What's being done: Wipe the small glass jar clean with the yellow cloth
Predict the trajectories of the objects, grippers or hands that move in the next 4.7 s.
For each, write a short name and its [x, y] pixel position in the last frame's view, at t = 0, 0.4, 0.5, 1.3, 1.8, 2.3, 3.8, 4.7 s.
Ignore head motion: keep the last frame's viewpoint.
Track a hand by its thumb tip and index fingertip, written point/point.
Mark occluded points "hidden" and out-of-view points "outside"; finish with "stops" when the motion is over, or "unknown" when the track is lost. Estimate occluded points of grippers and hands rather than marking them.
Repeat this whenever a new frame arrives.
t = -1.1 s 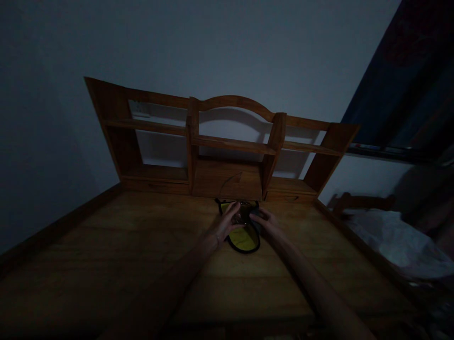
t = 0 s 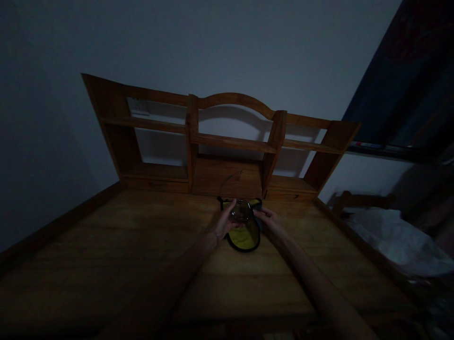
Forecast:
small glass jar: [240, 212] [243, 213] [245, 213] [246, 220] [244, 214] [244, 208] [247, 213] [248, 216]
left hand: [236, 200]/[244, 205] [243, 208]/[246, 203] [247, 212]/[249, 206] [248, 210]/[251, 215] [240, 207]/[245, 211] [242, 208]/[242, 206] [254, 223]/[251, 217] [254, 223]/[251, 220]

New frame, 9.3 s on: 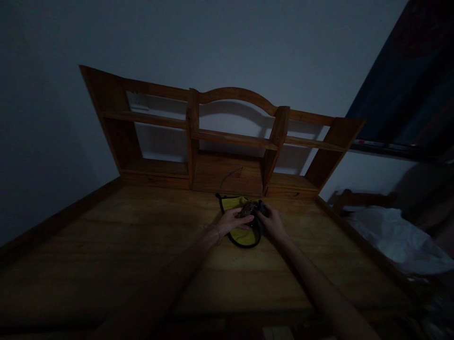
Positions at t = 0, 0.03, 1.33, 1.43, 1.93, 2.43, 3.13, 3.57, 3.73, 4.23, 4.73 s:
small glass jar: [248, 211] [248, 211] [251, 220] stops
left hand: [254, 218]/[254, 213] [253, 218]/[254, 213] [254, 234]/[259, 205] [256, 236]/[259, 206] [251, 228]/[258, 206] [251, 232]/[262, 207] [254, 230]/[261, 207] [255, 232]/[259, 205] stops
right hand: [257, 211]/[256, 204] [257, 211]/[256, 204] [261, 217]/[256, 209] [259, 217]/[256, 211] [254, 214]/[252, 213] [258, 215]/[255, 211] stops

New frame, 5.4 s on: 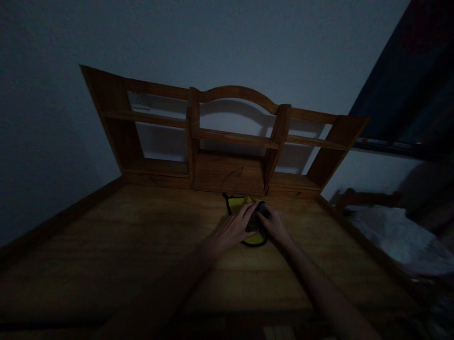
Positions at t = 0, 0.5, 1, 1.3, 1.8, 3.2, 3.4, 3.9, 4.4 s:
left hand: [256, 233]/[259, 204] [256, 233]/[259, 204] [255, 231]/[257, 203] [256, 228]/[255, 200] [256, 222]/[251, 196] [256, 224]/[257, 198] [255, 224]/[255, 197] [257, 228]/[258, 201] [257, 228]/[259, 203]
right hand: [258, 213]/[257, 209] [258, 213]/[257, 209] [261, 213]/[256, 213] [259, 209]/[255, 208] [261, 207]/[255, 204] [263, 203]/[257, 202] [262, 205]/[257, 203] [257, 215]/[256, 209] [257, 212]/[256, 210]

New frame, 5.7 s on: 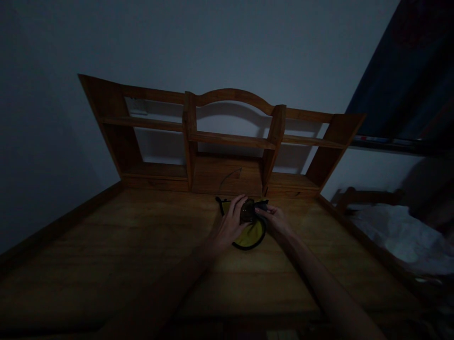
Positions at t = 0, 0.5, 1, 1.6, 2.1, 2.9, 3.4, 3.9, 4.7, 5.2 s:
small glass jar: [247, 212] [245, 211] [245, 211] [250, 219] stops
left hand: [249, 220]/[248, 198] [251, 219]/[245, 197] [250, 220]/[246, 197] [251, 230]/[259, 207] [251, 224]/[250, 197] [255, 231]/[257, 205] [252, 228]/[253, 203] [254, 226]/[251, 201] [255, 228]/[254, 203] [256, 230]/[254, 203]
right hand: [257, 210]/[256, 208] [257, 211]/[257, 207] [256, 210]/[256, 205] [253, 216]/[251, 213] [253, 214]/[255, 201] [258, 220]/[253, 205] [255, 219]/[252, 205] [253, 216]/[249, 208] stops

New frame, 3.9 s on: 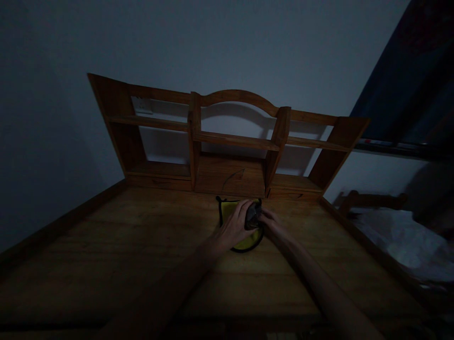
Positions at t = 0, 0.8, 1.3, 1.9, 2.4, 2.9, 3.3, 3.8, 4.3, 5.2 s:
yellow cloth with dark trim: [245, 235] [244, 236] [244, 235] [245, 234] [245, 234] [245, 234] [245, 235] [245, 236] [244, 235] [242, 225]
right hand: [256, 217]/[252, 209] [255, 216]/[253, 212] [255, 215]/[252, 209] [256, 217]/[261, 205] [256, 211]/[252, 208] [260, 210]/[253, 210] [257, 213]/[257, 200] [257, 215]/[254, 207] stops

